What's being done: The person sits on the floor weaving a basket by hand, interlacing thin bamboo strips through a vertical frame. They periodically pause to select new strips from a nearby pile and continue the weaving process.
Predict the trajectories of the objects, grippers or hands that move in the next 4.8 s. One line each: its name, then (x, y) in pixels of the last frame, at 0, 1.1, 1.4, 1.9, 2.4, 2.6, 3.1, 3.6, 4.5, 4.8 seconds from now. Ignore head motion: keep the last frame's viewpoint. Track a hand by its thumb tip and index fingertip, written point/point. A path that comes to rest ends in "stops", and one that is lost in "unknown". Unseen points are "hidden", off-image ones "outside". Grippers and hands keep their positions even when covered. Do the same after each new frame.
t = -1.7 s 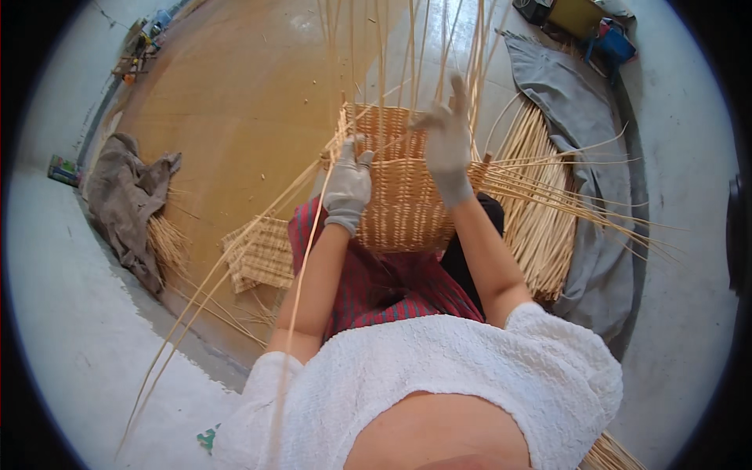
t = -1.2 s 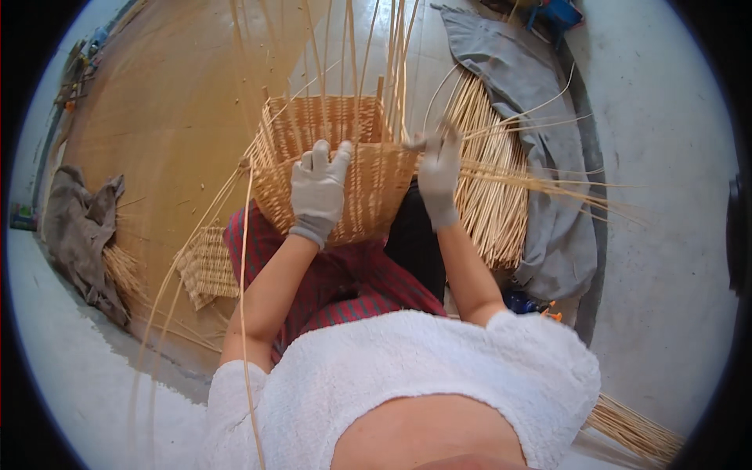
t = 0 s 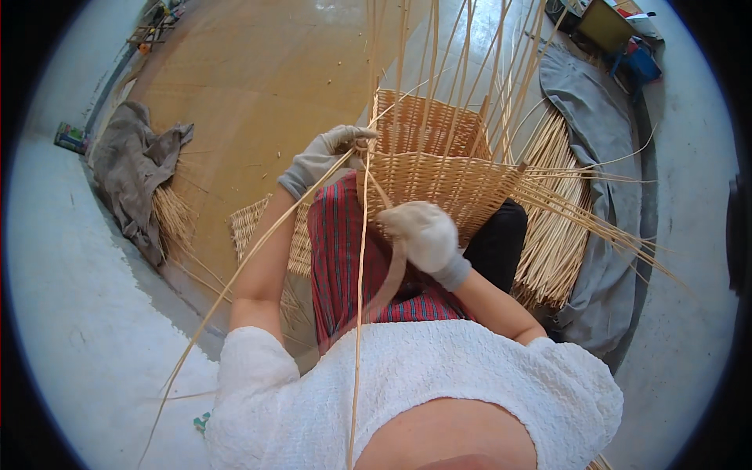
left hand: (365, 162)/(371, 138) (386, 169)/(372, 153) (427, 150)/(421, 150) (438, 164)/(435, 126) (461, 180)/(472, 160) (385, 159)/(370, 156) (369, 174)/(367, 164) (395, 176)/(403, 144) (445, 158)/(436, 117) (438, 163)/(441, 115)
right hand: (397, 220)/(392, 212) (389, 171)/(401, 151) (453, 174)/(461, 158) (505, 161)/(507, 148) (522, 200)/(519, 184) (444, 192)/(435, 178) (429, 135)/(425, 117) (468, 144)/(468, 115) (462, 104)/(465, 84) (486, 93)/(484, 75)

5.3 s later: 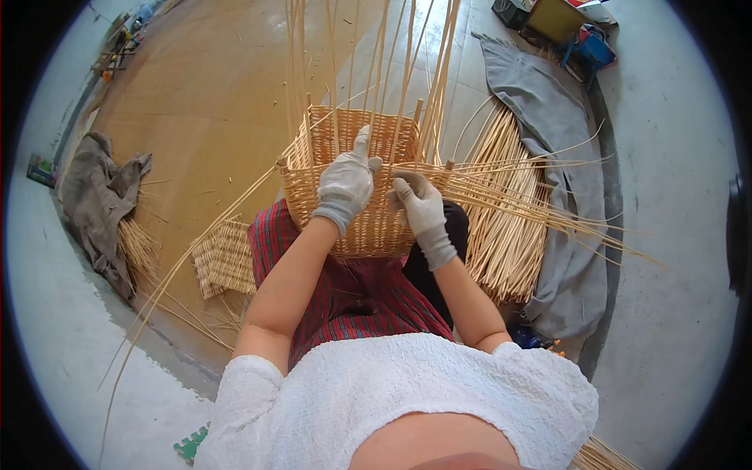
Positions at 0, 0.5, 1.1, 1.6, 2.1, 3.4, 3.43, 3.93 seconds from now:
left hand: (373, 161)/(360, 128) (384, 161)/(391, 125) (409, 174)/(414, 156) (452, 157)/(461, 133) (275, 196)/(272, 187) (309, 161)/(292, 154) (309, 161)/(290, 153) (356, 156)/(344, 150)
right hand: (405, 174)/(402, 164) (469, 157)/(473, 141) (413, 185)/(421, 155) (437, 149)/(450, 144) (282, 242)/(261, 235) (388, 155)/(391, 137) (398, 167)/(399, 152) (394, 129)/(399, 110)

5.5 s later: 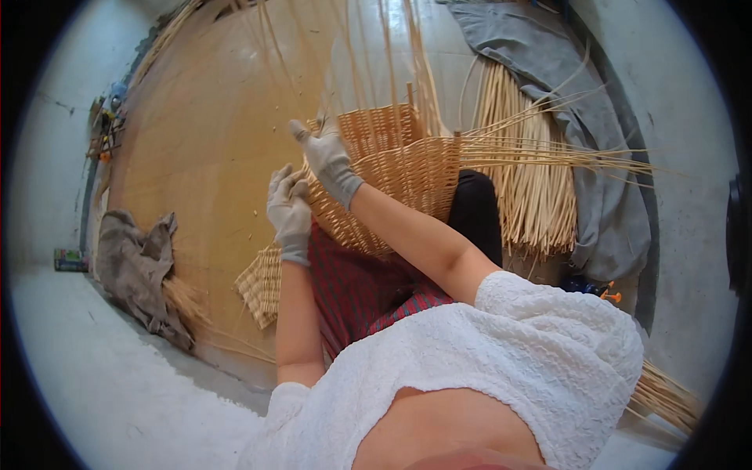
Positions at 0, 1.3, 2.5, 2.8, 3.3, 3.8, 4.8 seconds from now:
left hand: (307, 181)/(300, 174) (343, 169)/(335, 170) (390, 191)/(381, 172) (307, 191)/(282, 160) (324, 173)/(318, 167) (359, 156)/(348, 143) (410, 175)/(414, 137)
right hand: (289, 127)/(319, 108) (337, 106)/(332, 70) (457, 128)/(459, 109) (292, 256)/(264, 251) (324, 129)/(320, 106) (380, 164)/(382, 134) (432, 102)/(423, 82)

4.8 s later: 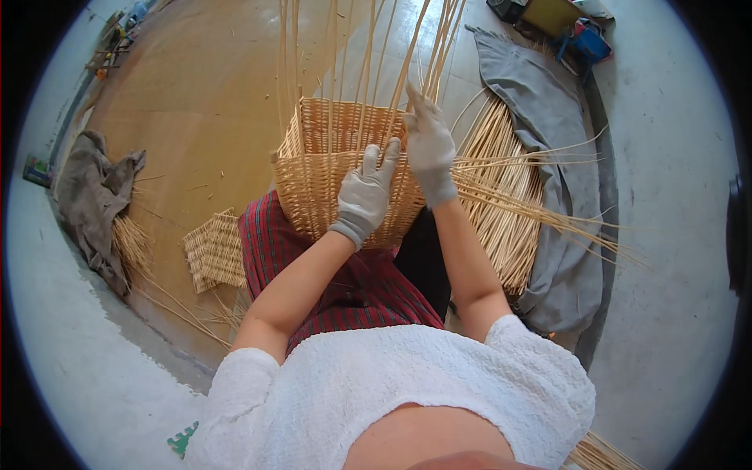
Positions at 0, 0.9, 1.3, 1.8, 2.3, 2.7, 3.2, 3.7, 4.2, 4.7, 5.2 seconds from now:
woven wicker basket: (350, 173) (351, 172) (305, 203) (365, 185) (367, 186) (339, 179) (339, 187) (332, 203) (333, 210) stops
left hand: (379, 180)/(394, 144) (387, 137)/(388, 143) (284, 89)/(296, 105) (404, 261)/(384, 200) (332, 219)/(305, 171) (349, 255)/(341, 213) (347, 267)/(342, 224) (315, 240)/(299, 219) (288, 226)/(270, 211) (291, 233)/(277, 210) (294, 232)/(274, 204)
right hand: (423, 115)/(421, 93) (412, 137)/(414, 141) (439, 170)/(441, 165) (467, 199)/(458, 187) (429, 192)/(432, 186) (386, 198)/(399, 184) (387, 192)/(396, 170) (365, 193)/(376, 165) (381, 220)/(386, 192) (366, 194)/(374, 184) (353, 171)/(357, 180)

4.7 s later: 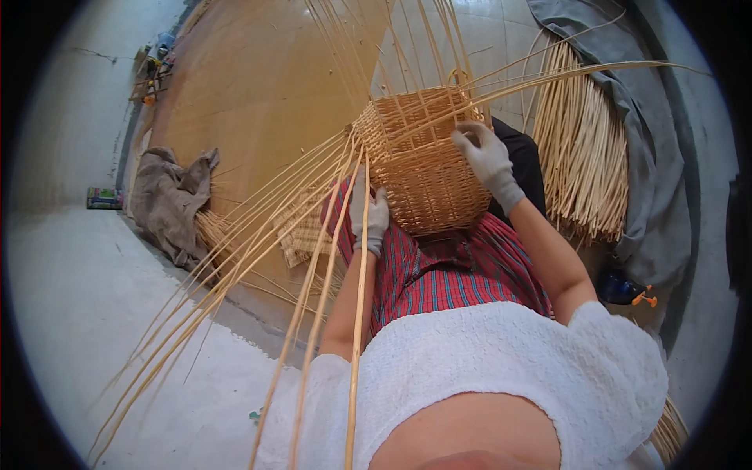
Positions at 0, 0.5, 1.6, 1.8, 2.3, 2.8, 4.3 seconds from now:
woven wicker basket: (425, 160) (427, 162) (425, 164) (423, 159) (420, 151) (418, 151) (409, 161)
left hand: (382, 190)/(364, 169) (385, 190)/(360, 165) (432, 214)/(428, 209) (431, 214)/(429, 209) (425, 217)/(420, 214) (425, 220)/(422, 216) (416, 219)/(406, 225)
right hand: (454, 136)/(460, 127) (436, 114)/(441, 124) (422, 88)/(427, 91) (437, 107)/(437, 101) (451, 220)/(454, 219) (446, 224)/(447, 217) (598, 214)/(605, 213)

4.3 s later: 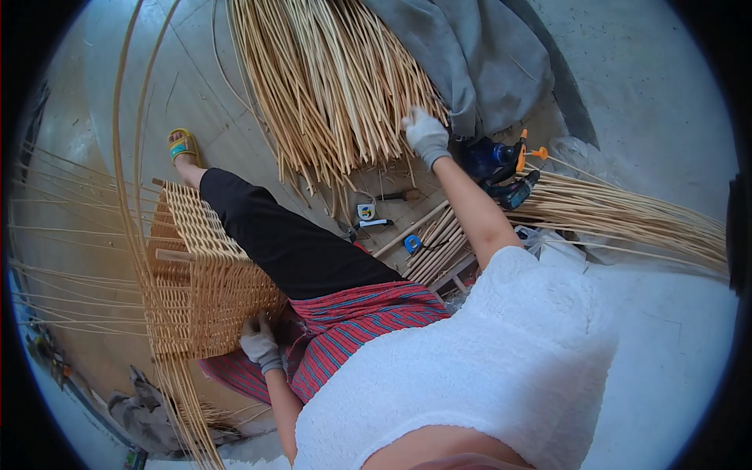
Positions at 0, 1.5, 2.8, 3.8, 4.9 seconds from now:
left hand: (261, 313)/(261, 320) (261, 309)/(261, 316) (284, 390)/(288, 379) (331, 286)/(332, 274) (327, 270)/(334, 269)
right hand: (405, 118)/(413, 107) (381, 149)/(377, 154) (235, 247)/(232, 250) (403, 78)/(407, 69) (441, 113)/(444, 104)

